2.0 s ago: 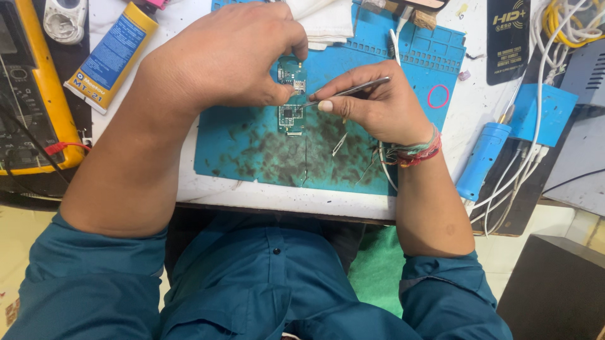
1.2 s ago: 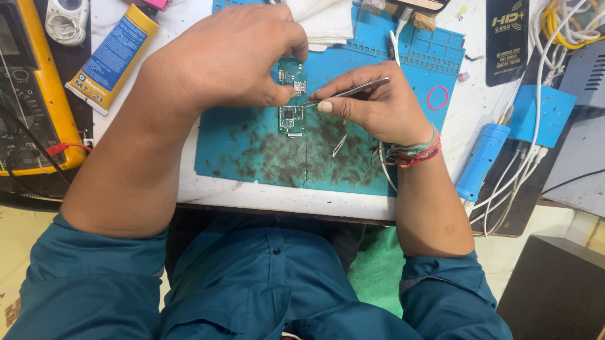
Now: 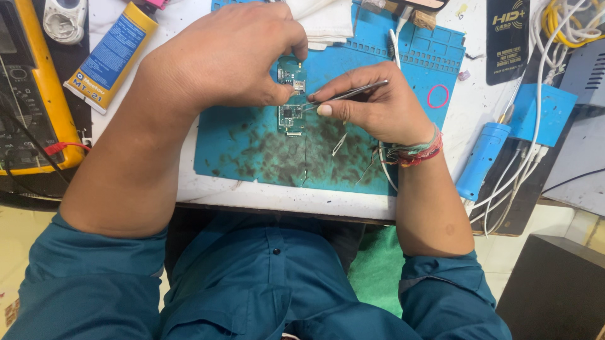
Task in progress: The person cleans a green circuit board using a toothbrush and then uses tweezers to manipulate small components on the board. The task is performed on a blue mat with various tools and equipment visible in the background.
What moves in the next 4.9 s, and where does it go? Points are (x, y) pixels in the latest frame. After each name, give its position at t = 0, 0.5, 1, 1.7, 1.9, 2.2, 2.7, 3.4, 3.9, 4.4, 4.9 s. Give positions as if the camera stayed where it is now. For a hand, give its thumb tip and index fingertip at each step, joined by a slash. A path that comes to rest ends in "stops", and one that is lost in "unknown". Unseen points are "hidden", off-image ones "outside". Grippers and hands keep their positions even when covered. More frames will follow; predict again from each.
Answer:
metal tweezers: (347, 94) (347, 98) (350, 94) (359, 71) (365, 65) (380, 73) (351, 97) (343, 98) (344, 97) (345, 94) (347, 91)
left hand: (287, 93)/(294, 55) (286, 95)/(294, 57) (283, 94)/(292, 56) (304, 87)/(304, 56) (309, 72)/(302, 53) (293, 72)/(283, 48) (285, 93)/(286, 50) stops
right hand: (324, 110)/(319, 97) (325, 115)/(320, 103) (329, 110)/(323, 98) (336, 73)/(335, 59) (347, 64)/(343, 53) (345, 68)/(347, 72) (321, 113)/(316, 100) (312, 114)/(311, 106) (313, 113)/(313, 106) stops

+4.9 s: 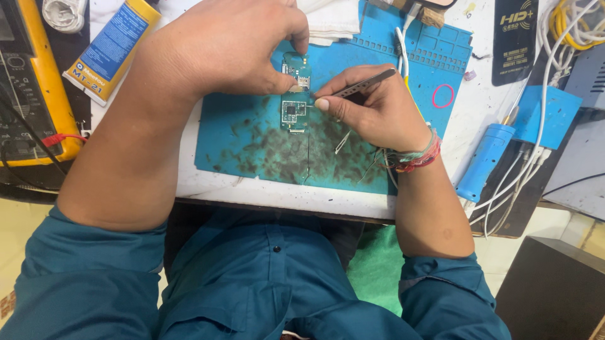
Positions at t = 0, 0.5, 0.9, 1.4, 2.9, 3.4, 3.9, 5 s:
metal tweezers: (353, 89) (352, 90) (351, 89) (356, 78) (344, 75) stops
left hand: (290, 86)/(294, 44) (290, 86)/(294, 46) (289, 87)/(293, 47) (290, 81)/(294, 36) (290, 81)/(303, 21) (289, 81)/(302, 30) (288, 81)/(301, 35) (289, 87)/(297, 40)
right hand: (320, 107)/(320, 101) (319, 108)/(320, 103) (318, 106)/(320, 101) (318, 92)/(323, 82) (326, 85)/(331, 79) (322, 93)/(326, 84) stops

